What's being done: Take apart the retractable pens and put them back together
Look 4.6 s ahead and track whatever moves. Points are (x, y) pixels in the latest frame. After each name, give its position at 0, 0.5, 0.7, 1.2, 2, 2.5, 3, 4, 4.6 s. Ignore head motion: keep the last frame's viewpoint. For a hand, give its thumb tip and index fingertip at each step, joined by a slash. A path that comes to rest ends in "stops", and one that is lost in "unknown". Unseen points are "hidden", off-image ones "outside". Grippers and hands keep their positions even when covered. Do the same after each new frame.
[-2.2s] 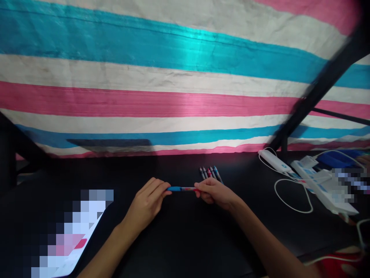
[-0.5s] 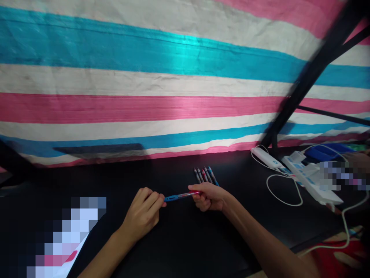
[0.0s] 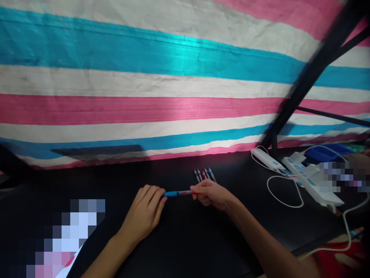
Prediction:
pen with blue grip and red top: (180, 193) (173, 205) (174, 200) (174, 189) (174, 190) (174, 188) (174, 189) (174, 184) (174, 191)
left hand: (165, 199)/(168, 193) (168, 194)/(160, 205) (166, 197)/(160, 205) (161, 195)/(163, 191) (161, 195)/(164, 194) (161, 193)/(162, 192) (161, 194)/(163, 193) (156, 190)/(157, 190) (161, 196)/(164, 194)
right hand: (189, 187)/(196, 200) (176, 201)/(183, 212) (177, 203)/(177, 202) (186, 185)/(182, 187) (187, 183)/(188, 193) (185, 188)/(184, 181) (187, 190)/(188, 187) (196, 182)/(197, 179) (184, 191)/(184, 193)

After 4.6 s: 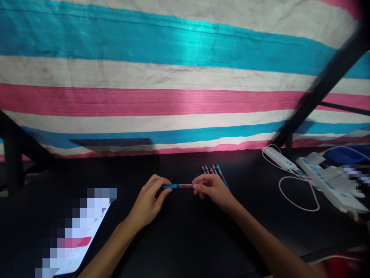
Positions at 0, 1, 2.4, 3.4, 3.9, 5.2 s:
pen with blue grip and red top: (183, 185) (185, 186) (187, 183) (215, 183) (214, 183) (207, 179)
left hand: (170, 189)/(172, 187) (172, 189)/(174, 187) (171, 185)/(173, 187) (193, 217)/(195, 203) (184, 203)/(186, 203) (183, 201)/(184, 204)
right hand: (193, 185)/(192, 187) (192, 192)/(192, 179) (196, 182)/(195, 185) (222, 158)/(216, 160) (219, 152)/(220, 169) (208, 151)/(204, 162)

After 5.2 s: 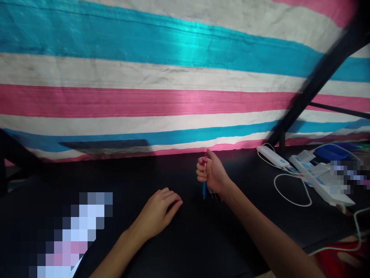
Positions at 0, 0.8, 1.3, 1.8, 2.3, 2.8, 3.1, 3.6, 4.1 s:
pen with blue grip and red top: (205, 179) (201, 176) (204, 182) (204, 182) (197, 174) (165, 188) (173, 186) stops
bunch of retractable pens: (212, 191) (212, 191) (212, 191) (212, 191) (207, 172) (179, 180) (174, 177) (168, 178) (169, 177)
left hand: (181, 202)/(182, 205) (179, 201)/(180, 205) (153, 184)/(142, 194) (139, 179)/(130, 190) (153, 178)/(145, 190) (158, 181)/(154, 188) (166, 186)/(161, 168) (172, 187)/(166, 170) (169, 188)/(167, 172)
right hand: (205, 151)/(202, 163) (202, 173)/(198, 167) (231, 163)/(236, 171) (229, 165)/(234, 172) (198, 176)/(207, 166) (168, 190)/(161, 176) (185, 165)/(180, 156) (171, 171)/(167, 165) (179, 188)/(177, 180)

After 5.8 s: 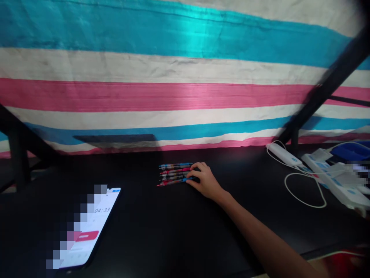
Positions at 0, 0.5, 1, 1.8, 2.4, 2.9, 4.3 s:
pen with blue grip and red top: (175, 182) (173, 184) (176, 182) (184, 195) (187, 177) (187, 176) (192, 181)
right hand: (187, 181)/(187, 179) (188, 182)/(187, 179) (188, 181)/(187, 179) (189, 178)/(191, 168) (195, 177)/(192, 179) (196, 177)/(194, 176) (200, 169)/(210, 185)

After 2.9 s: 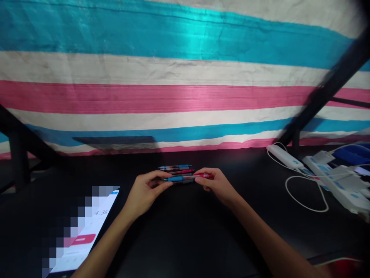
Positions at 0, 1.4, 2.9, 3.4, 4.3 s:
left hand: (172, 184)/(171, 177) (174, 188)/(176, 183) (167, 179)/(166, 189) stops
right hand: (195, 179)/(193, 177) (200, 171)/(210, 188) (198, 176)/(197, 181) (199, 175)/(197, 177) (197, 175)/(198, 180)

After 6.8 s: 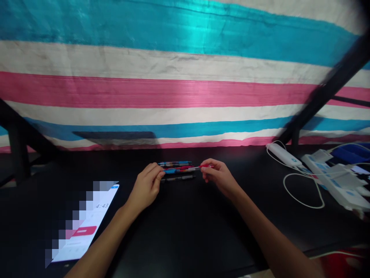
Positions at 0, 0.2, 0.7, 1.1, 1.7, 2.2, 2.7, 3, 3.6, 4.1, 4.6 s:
pen with blue grip and red top: (185, 170) (186, 174) (186, 174) (185, 174) (186, 174) (186, 174) (186, 177) (190, 174) (188, 172) (216, 178) (221, 181)
left hand: (164, 172)/(165, 178) (169, 176)/(170, 179) (170, 177)/(172, 174) (169, 176)/(171, 175) (170, 177)/(172, 175) (169, 177)/(170, 175) (170, 178)/(174, 175) (174, 179)/(175, 178) (172, 179)/(175, 178) (190, 200)/(190, 200) (187, 198)/(187, 199)
right hand: (202, 169)/(201, 167) (196, 176)/(195, 173) (196, 175)/(196, 173) (196, 173)/(198, 177) (196, 177)/(197, 173) (196, 174)/(199, 181) (197, 173)/(201, 182) (198, 173)/(198, 171) (197, 172)/(196, 169) (222, 152)/(219, 165) (226, 156)/(230, 168)

